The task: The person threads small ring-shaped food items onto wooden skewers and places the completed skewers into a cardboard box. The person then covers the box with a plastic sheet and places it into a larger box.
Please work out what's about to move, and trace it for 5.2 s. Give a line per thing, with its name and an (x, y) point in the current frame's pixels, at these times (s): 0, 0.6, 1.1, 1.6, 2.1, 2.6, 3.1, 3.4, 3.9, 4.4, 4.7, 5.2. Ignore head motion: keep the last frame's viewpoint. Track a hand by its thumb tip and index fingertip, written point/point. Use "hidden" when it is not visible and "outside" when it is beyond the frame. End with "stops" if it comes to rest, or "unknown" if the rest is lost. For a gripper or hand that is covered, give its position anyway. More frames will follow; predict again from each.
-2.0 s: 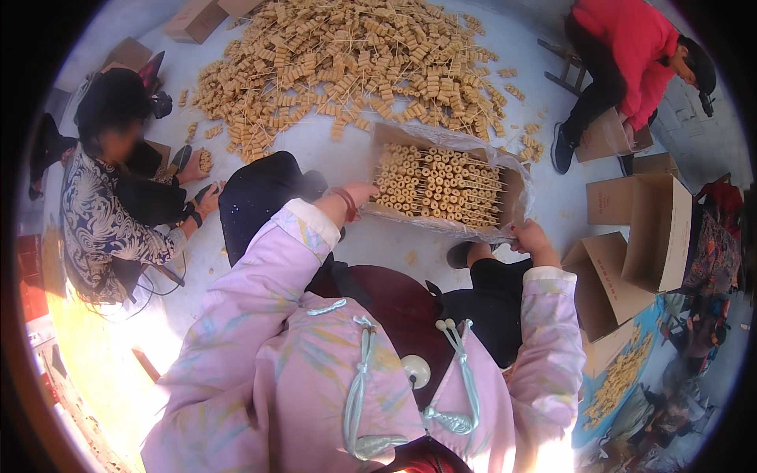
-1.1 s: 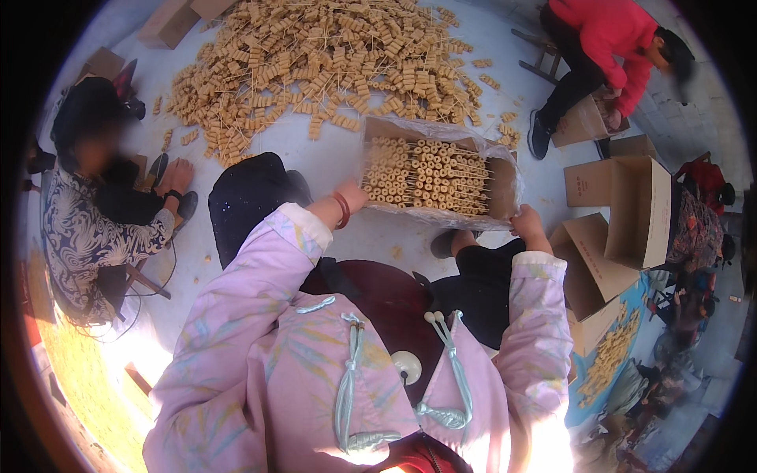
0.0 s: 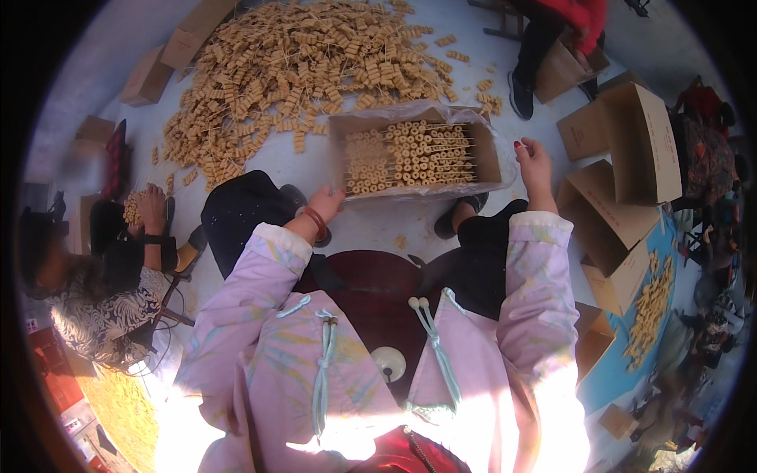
left hand: (344, 188)/(337, 190) (346, 175)/(331, 167) (341, 173)/(336, 168) (340, 177)/(329, 166) (333, 171)/(319, 165) (334, 177)/(330, 180) (325, 166)/(323, 170) (323, 168)/(320, 171) (337, 151)/(338, 147) (344, 132)/(333, 125) (406, 177)/(415, 159) (413, 189)/(419, 163)
right hand: (517, 144)/(522, 140) (522, 140)/(524, 134) (521, 139)/(523, 132) (513, 145)/(525, 139) (519, 151)/(530, 147) (505, 170)/(513, 175) (512, 158)/(514, 164) (512, 157)/(514, 163) (496, 141)/(490, 137) (509, 129)/(510, 127) (490, 126)/(494, 119) (434, 107)/(445, 102)

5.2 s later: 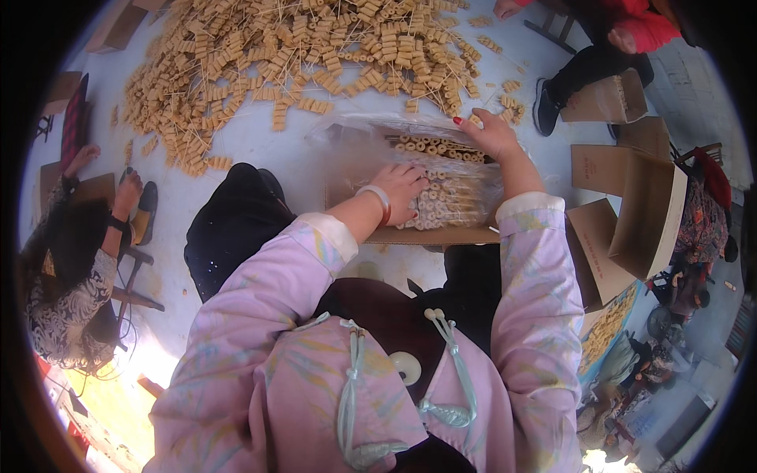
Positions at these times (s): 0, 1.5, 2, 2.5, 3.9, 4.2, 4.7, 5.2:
clear plastic liner bag: (426, 174) (419, 177) (403, 174) (415, 181) (409, 184) (418, 185) (412, 180) (404, 177)
left hand: (412, 213)/(424, 181) (339, 224)/(343, 213) (324, 136)/(313, 124) (336, 228)/(334, 218) (323, 221)/(333, 194) (352, 216)/(356, 208) (407, 263)/(415, 252) (399, 273)/(397, 251)
right hand: (462, 123)/(474, 116) (469, 214)/(463, 208) (423, 168)/(426, 154) (440, 213)/(434, 212) (392, 202)/(393, 184) (338, 232)/(342, 203) (451, 176)/(451, 173) (424, 193)/(418, 167)

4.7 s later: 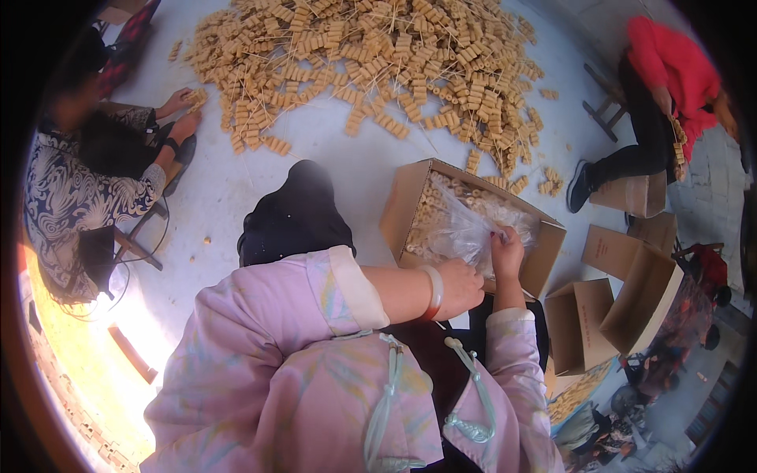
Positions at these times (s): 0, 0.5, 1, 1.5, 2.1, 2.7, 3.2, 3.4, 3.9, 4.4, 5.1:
clear plastic liner bag: (467, 227) (466, 223) (473, 228) (477, 225) (477, 227) (472, 222) (470, 215) (473, 219) (491, 227) (476, 226) (469, 226)
left hand: (457, 301)/(464, 293) (446, 307)/(446, 287) (446, 310)/(447, 285) (470, 280)/(485, 259) (471, 267)/(480, 251) (469, 271)/(478, 255) (466, 260)/(468, 252) (466, 259)/(465, 253) (494, 233)/(493, 221) (454, 252)/(457, 237) (406, 189)/(389, 160)
right hand: (497, 232)/(498, 229) (484, 245)/(489, 223) (489, 256)/(500, 234) (509, 242)/(526, 237) (502, 261)/(519, 237) (493, 246)/(491, 241) (501, 233)/(486, 221) (487, 245)/(486, 227) (473, 255)/(475, 239) (463, 279)/(464, 264) (575, 354)/(579, 345)

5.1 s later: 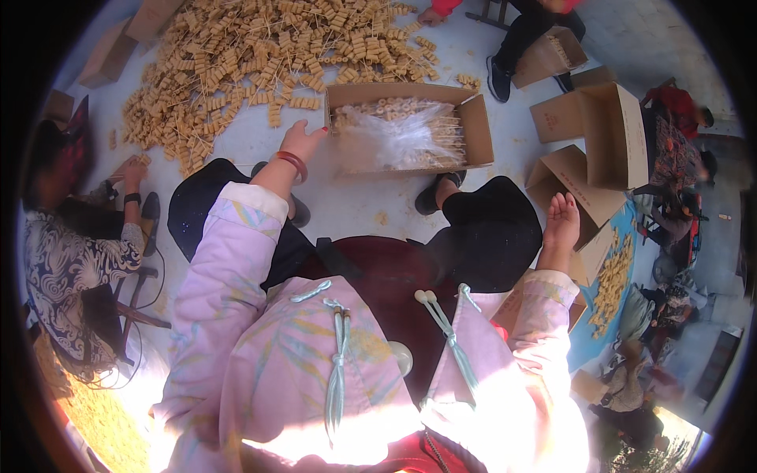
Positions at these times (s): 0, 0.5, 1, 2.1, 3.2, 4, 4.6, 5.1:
cardboard box of skewers: (408, 130) (403, 132) (424, 134) (517, 231) hidden (508, 226) (523, 311) (563, 324)
clear plastic liner bag: (396, 135) (401, 135) (421, 139) (513, 237) hidden (497, 223) (521, 314) (557, 329)
empty cardboard box: (539, 307) (539, 307) (539, 307) (557, 330) (635, 202) (375, 83) (387, 120) (400, 131)
left hand: (326, 129)/(306, 119) (335, 159)/(324, 152) (325, 154)/(327, 145) (428, 155)/(427, 144) (566, 193)/(562, 184) (326, 125)/(341, 122) (335, 150)/(341, 149) (355, 152)/(363, 154)
right hand: (568, 199)/(567, 190) (493, 150)/(499, 154) (489, 165)/(488, 167) (514, 316)/(522, 319) (576, 262)/(583, 249) (505, 279)/(503, 284) (513, 365)/(514, 366) (449, 342)/(473, 334)

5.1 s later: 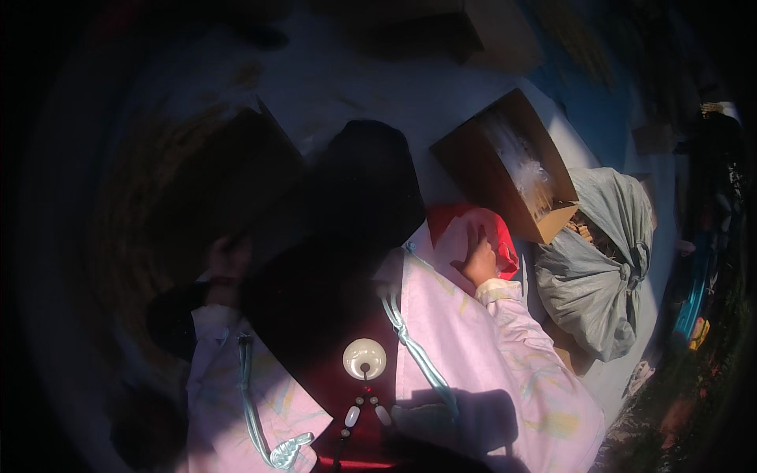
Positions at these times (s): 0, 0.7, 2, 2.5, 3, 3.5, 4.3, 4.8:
empty cardboard box: (225, 189) (237, 202) (231, 203) (224, 206) (231, 217) stops
translucent plastic bag: (464, 240) (474, 260) (506, 289) (526, 275) (367, 281) (370, 187) (202, 143) (170, 228)
left hand: (225, 237)/(234, 227) (239, 232)/(258, 230) (273, 229)/(282, 219) (270, 229)/(278, 213) (369, 207)/(371, 169) (318, 212)/(335, 190) (142, 225)/(137, 206) (157, 305)/(147, 291)
right hand: (457, 257)/(471, 228) (526, 209)/(520, 201) (598, 194)/(592, 186) (666, 109)/(659, 89) (325, 188)/(317, 134) (430, 232)/(436, 215) (416, 72)/(407, 58) (257, 73)/(240, 58)

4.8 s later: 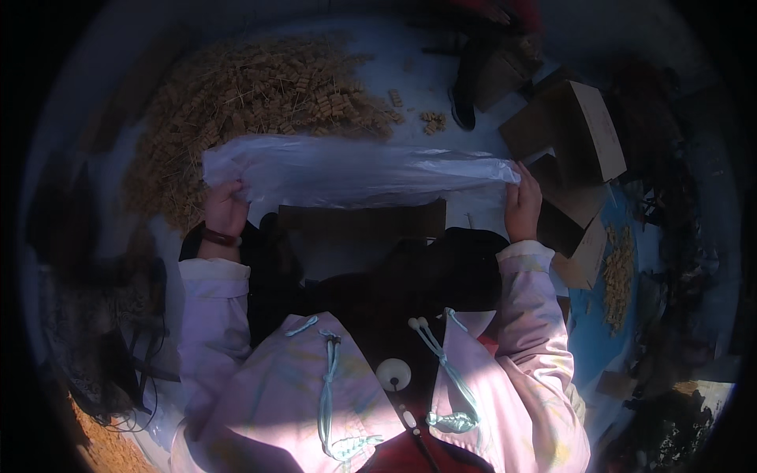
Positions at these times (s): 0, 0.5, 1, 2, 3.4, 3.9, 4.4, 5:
translucent plastic bag: (361, 171) (316, 160) (312, 157) (341, 175) (315, 207) (319, 211) (441, 122) (405, 212)
left hand: (239, 183)/(240, 161) (199, 184)/(197, 173) (212, 189)/(206, 172) (322, 252)/(322, 233) (193, 215)/(184, 192) (308, 220)/(306, 199) (327, 115)/(323, 96) (358, 216)/(349, 173)
right hand: (516, 180)/(517, 160) (486, 118)/(478, 106) (500, 177)/(489, 170) (357, 187)/(359, 188) (419, 168)/(430, 159) (350, 200)/(353, 201) (476, 207)/(482, 176) (446, 267)/(436, 264)

